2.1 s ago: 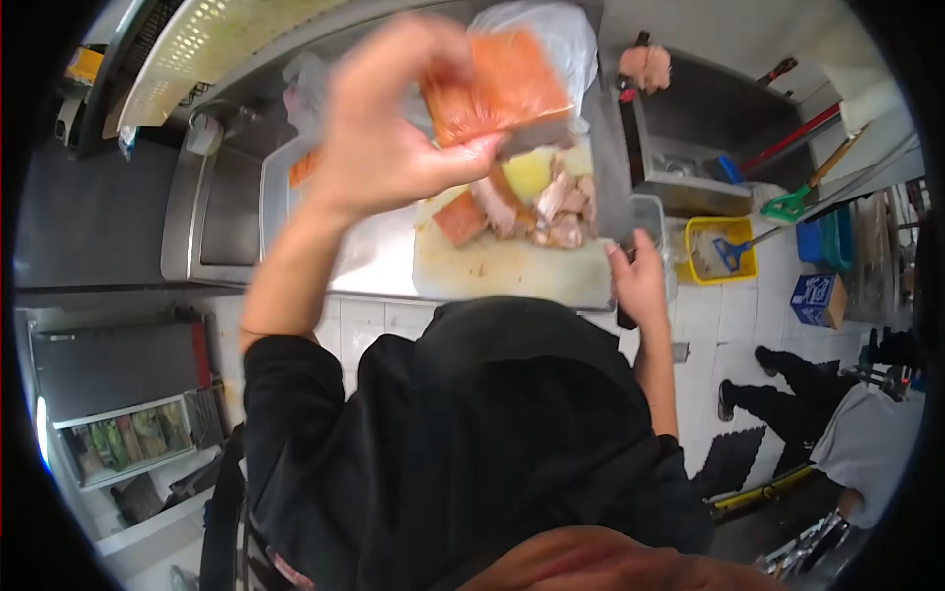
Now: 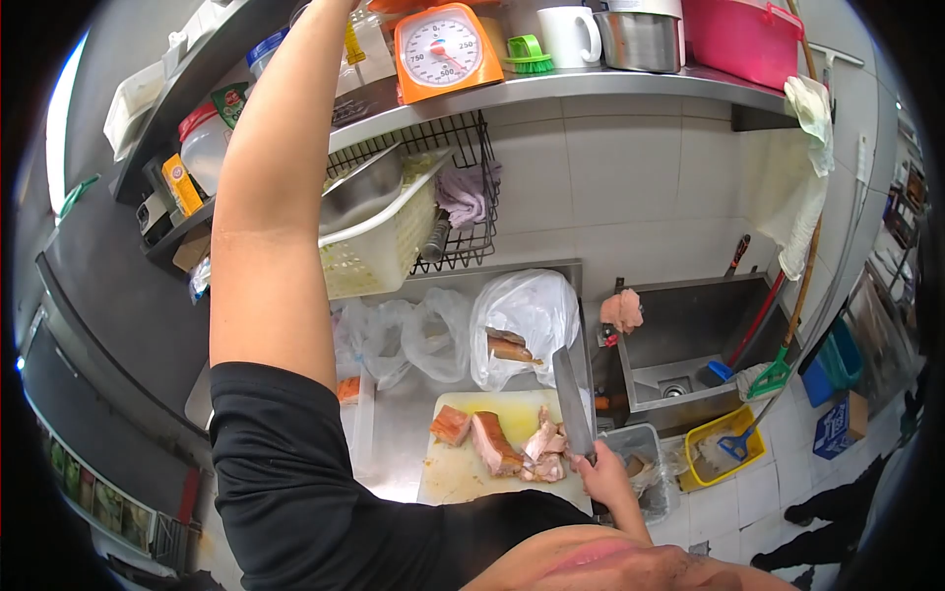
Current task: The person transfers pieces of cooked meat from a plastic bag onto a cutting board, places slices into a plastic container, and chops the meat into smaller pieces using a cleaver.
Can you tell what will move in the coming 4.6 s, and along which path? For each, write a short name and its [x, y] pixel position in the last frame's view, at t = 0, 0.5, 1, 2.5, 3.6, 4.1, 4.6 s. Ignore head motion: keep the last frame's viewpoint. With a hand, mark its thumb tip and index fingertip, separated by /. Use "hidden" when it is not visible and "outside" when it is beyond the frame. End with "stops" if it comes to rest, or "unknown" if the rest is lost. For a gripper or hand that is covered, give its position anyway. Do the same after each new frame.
steel cleaver: hidden hidden hidden [456, 485] [459, 473] [465, 425] [564, 397]
block of cooked pork belly: hidden hidden hidden [447, 491] [445, 493] [395, 418] hidden

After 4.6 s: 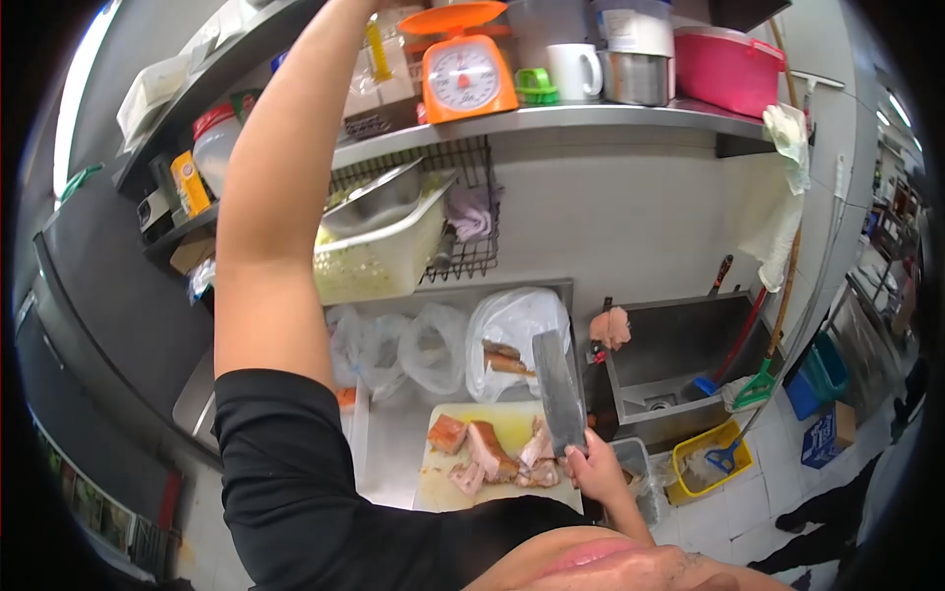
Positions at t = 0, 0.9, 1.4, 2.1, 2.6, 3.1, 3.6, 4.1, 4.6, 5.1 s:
steel cleaver: [561, 399] [573, 397] [571, 403] [508, 416] [481, 417] [482, 419] [472, 420] [469, 427] [501, 436] [544, 440]
block of cooked pork belly: hidden hidden hidden [263, 390] [298, 394] [301, 390] [317, 382] [316, 406] stops
clear plastic container: [354, 428] [354, 428] [354, 428] [354, 428] [354, 428] [354, 428] [354, 428] [345, 425] [350, 429] [333, 431]
left hand: outside outside outside/[447, 5] [273, 395]/[261, 400] [316, 403]/[308, 405] [313, 404]/[305, 393] [325, 407]/[319, 385] [340, 404]/[330, 394] [348, 417]/[332, 401] [398, 417]/[387, 394]
right hand: [569, 451]/[568, 446] [579, 446]/[580, 447] [577, 450]/[579, 447] [521, 456]/[524, 455] [484, 456]/[488, 456] [483, 458]/[488, 457] [476, 459]/[481, 457] [473, 465]/[478, 464] [502, 479]/[505, 476] [546, 485]/[550, 478]

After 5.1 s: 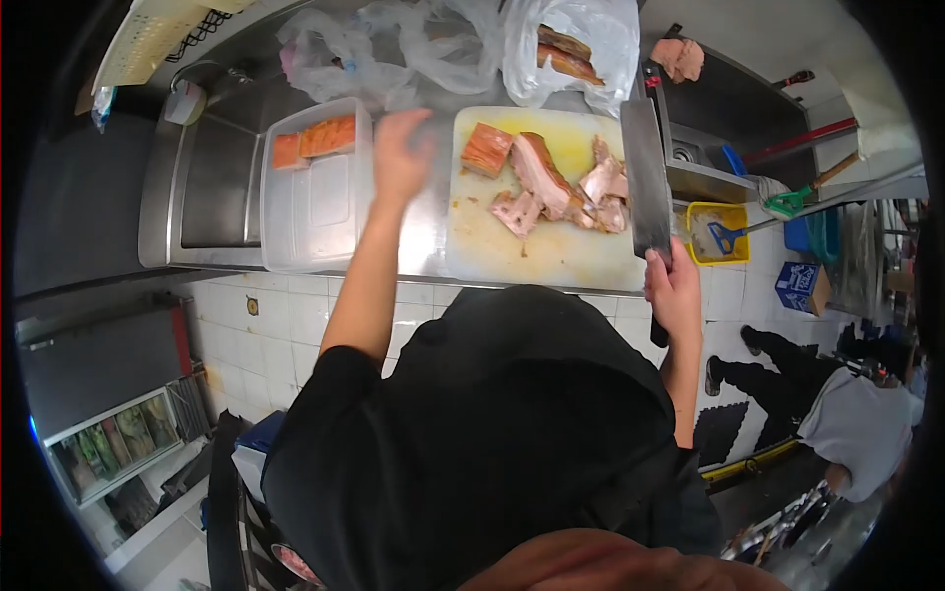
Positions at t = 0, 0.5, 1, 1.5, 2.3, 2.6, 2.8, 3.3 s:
steel cleaver: [647, 189] [652, 189] [660, 148] [644, 171] [493, 225] [499, 232] [477, 211] [473, 208]
block of cooked pork belly: [486, 151] [474, 147] [487, 150] [500, 154] [481, 232] stops
left hand: [419, 136]/[399, 104] [466, 157]/[450, 107] unknown
right hand: [646, 253]/[648, 243] [659, 249]/[656, 238] [670, 213]/[668, 200] [658, 239]/[656, 231] [543, 278]/[539, 259] [550, 282]/[547, 271] [530, 261]/[528, 250] [512, 246]/[511, 236]

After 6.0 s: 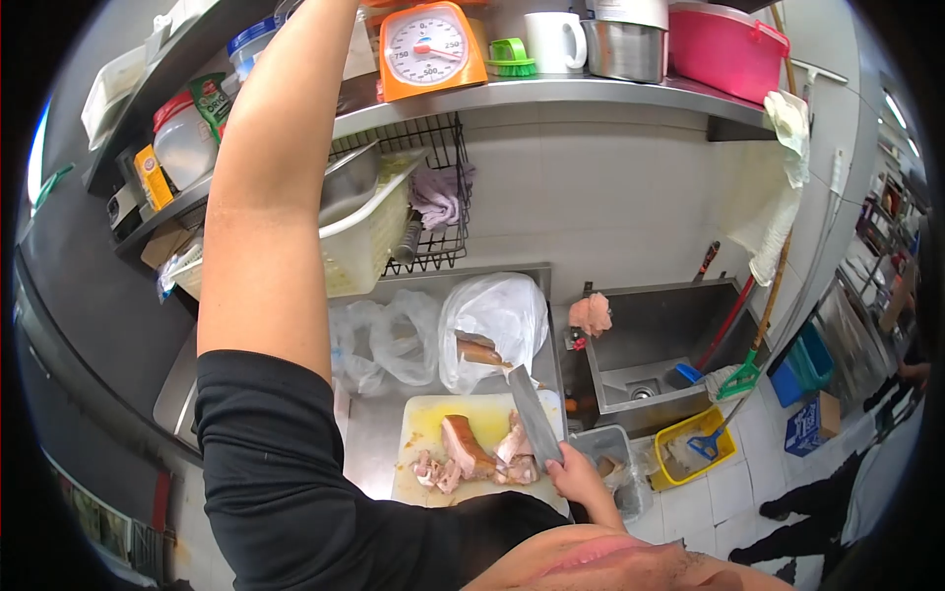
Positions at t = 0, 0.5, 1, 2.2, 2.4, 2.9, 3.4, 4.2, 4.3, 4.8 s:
steel cleaver: hidden hidden [442, 465] [405, 469] [422, 449] [422, 477] [419, 481] [430, 489] [431, 490] [412, 480]

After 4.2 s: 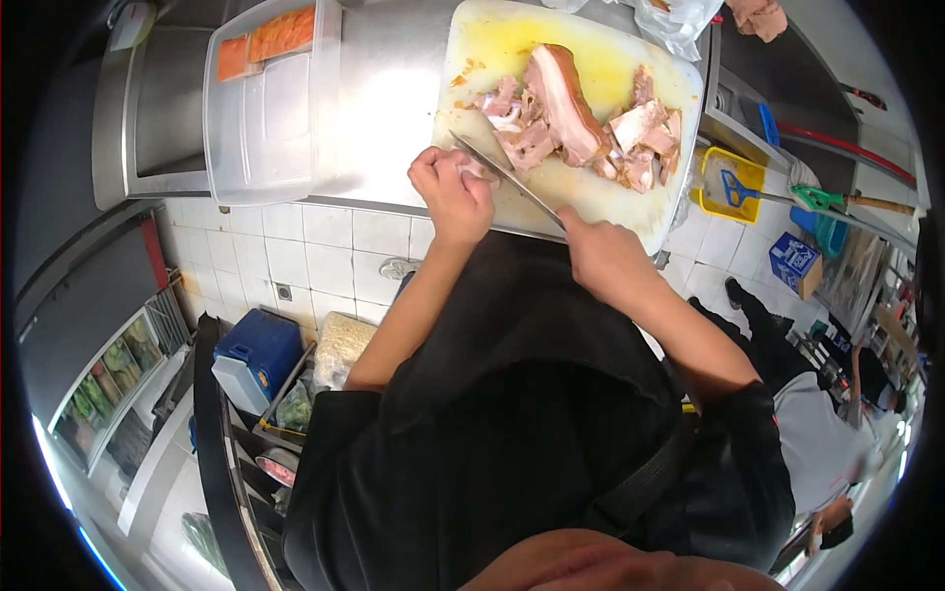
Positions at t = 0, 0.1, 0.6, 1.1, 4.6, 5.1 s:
steel cleaver: [509, 180] [513, 186] [474, 157] [499, 128] hidden hidden
block of cooked pork belly: [474, 170] [473, 168] [468, 170] [477, 195] hidden hidden
left hand: [464, 180]/[461, 157] [463, 179]/[461, 157] [462, 179]/[460, 155] [482, 196]/[457, 163] unknown
right hand: [578, 242]/[565, 217] [585, 249]/[572, 224] [534, 210]/[526, 188] [541, 187]/[541, 164] unknown

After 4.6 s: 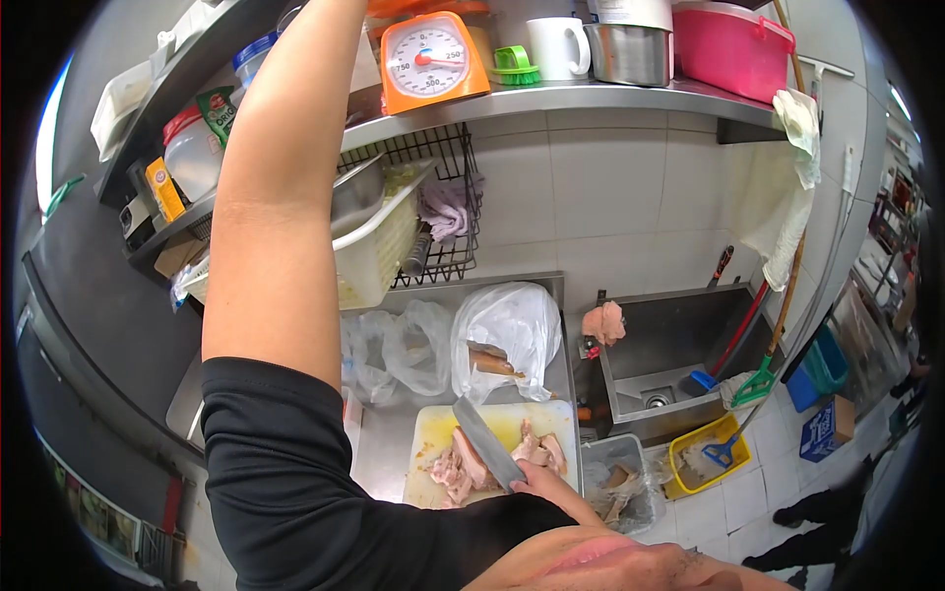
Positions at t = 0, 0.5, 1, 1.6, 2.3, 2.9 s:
steel cleaver: hidden hidden [476, 465] [449, 467] [474, 460] [556, 467]

